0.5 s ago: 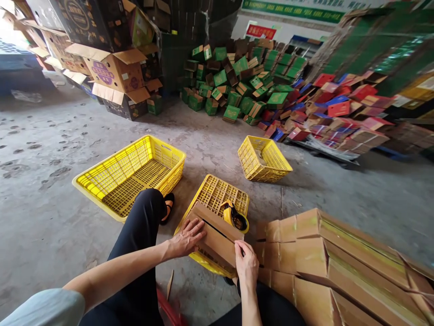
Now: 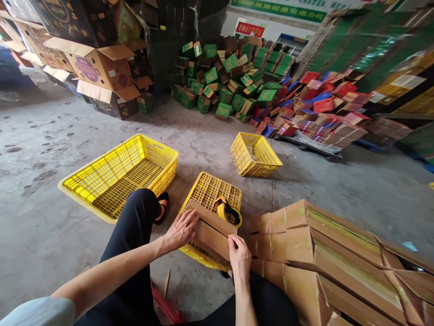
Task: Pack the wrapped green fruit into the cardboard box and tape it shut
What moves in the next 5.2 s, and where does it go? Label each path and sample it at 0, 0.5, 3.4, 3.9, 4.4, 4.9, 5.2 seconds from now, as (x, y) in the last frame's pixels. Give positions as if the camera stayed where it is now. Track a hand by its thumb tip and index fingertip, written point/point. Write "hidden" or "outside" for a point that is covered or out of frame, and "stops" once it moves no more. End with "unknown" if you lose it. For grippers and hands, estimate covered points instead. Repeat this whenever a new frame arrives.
left hand: (191, 232)/(198, 218) (189, 230)/(196, 215) (198, 241)/(201, 221) (191, 210)/(186, 201) (189, 211)/(187, 205) (189, 212)/(188, 206) (189, 209)/(186, 202)
right hand: (231, 237)/(227, 235) (231, 237)/(227, 234) (229, 237)/(228, 235) (228, 236)/(227, 234) (228, 236)/(233, 233) (225, 234)/(237, 236) (228, 234)/(233, 232)

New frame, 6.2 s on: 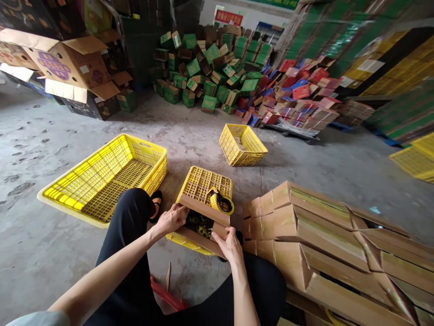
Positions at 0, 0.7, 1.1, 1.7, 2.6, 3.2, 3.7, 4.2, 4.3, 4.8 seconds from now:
left hand: (182, 222)/(187, 209) (182, 227)/(185, 206) (183, 213)/(185, 205) (183, 212)/(184, 203) (186, 217)/(185, 202) (190, 218)/(189, 205) (196, 224)/(191, 206) stops
right hand: (215, 232)/(224, 230) (226, 227)/(227, 225) (227, 228)/(227, 224) (224, 231)/(225, 225) (223, 230)/(227, 225) (213, 229)/(224, 224) (220, 206)/(223, 207) unknown

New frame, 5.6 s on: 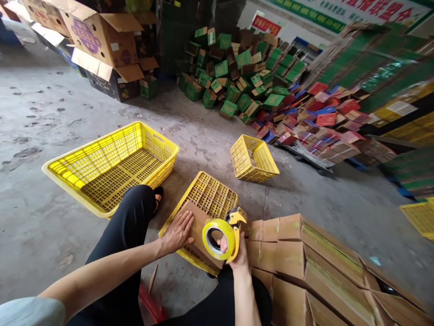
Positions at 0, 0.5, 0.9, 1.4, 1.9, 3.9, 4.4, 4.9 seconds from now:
yellow tape dispenser: (224, 236) (219, 236) (214, 231) (215, 231) (215, 233) (214, 236) (208, 228) (203, 222)
left hand: (192, 239)/(194, 218) (191, 231)/(195, 217) (191, 227)/(197, 220) (200, 215)/(200, 223) (202, 217)/(198, 219) (208, 210)/(203, 213) (196, 207)/(192, 208) (190, 201)/(183, 204)
right hand: (242, 231)/(228, 249) (235, 229)/(223, 248) (226, 224)/(216, 231) (226, 225)/(215, 230) (224, 228)/(214, 232) (220, 233)/(210, 229) unknown

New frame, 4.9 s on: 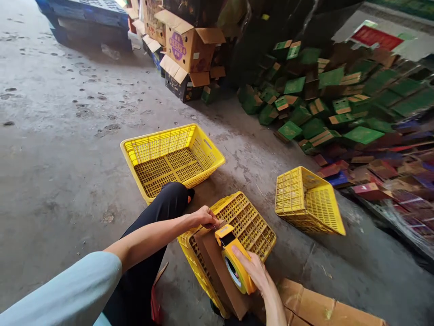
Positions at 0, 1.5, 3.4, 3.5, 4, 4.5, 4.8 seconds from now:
yellow tape dispenser: (235, 259) (233, 258) (231, 255) (231, 255) (233, 258) (237, 266) (237, 269)
right hand: (232, 245)/(235, 260) (229, 244)/(236, 260) (228, 244)/(233, 256) (227, 244)/(233, 256) (227, 246)/(233, 259) (233, 254)/(237, 268) (233, 258)/(239, 270)

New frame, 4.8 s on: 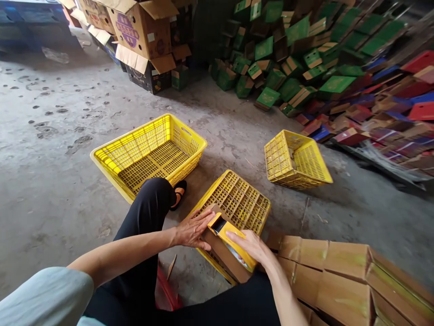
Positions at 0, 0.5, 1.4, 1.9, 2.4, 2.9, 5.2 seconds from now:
yellow tape dispenser: (233, 242) (233, 242) (236, 246) (239, 248) (239, 249) (242, 251) (247, 260)
left hand: (210, 249)/(216, 214) (210, 251)/(217, 217) (212, 256)/(219, 223) (212, 255)/(219, 222) (215, 261)/(220, 223) (216, 262)/(221, 223) (221, 269)/(224, 229)
right hand: (227, 233)/(235, 242) (226, 231)/(234, 242) (233, 240)/(237, 247) (234, 243)/(240, 249) (232, 239)/(239, 252) (236, 246)/(242, 253) (242, 256)/(249, 264)

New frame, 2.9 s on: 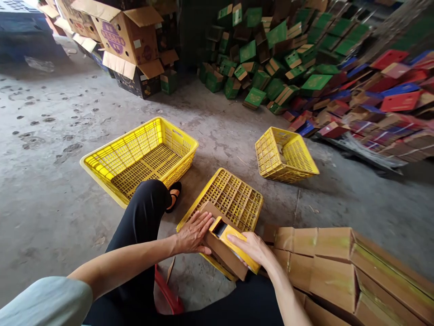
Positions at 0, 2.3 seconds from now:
yellow tape dispenser: (235, 243) (240, 252)
right hand: (229, 239)/(235, 245) (236, 248)/(242, 255)

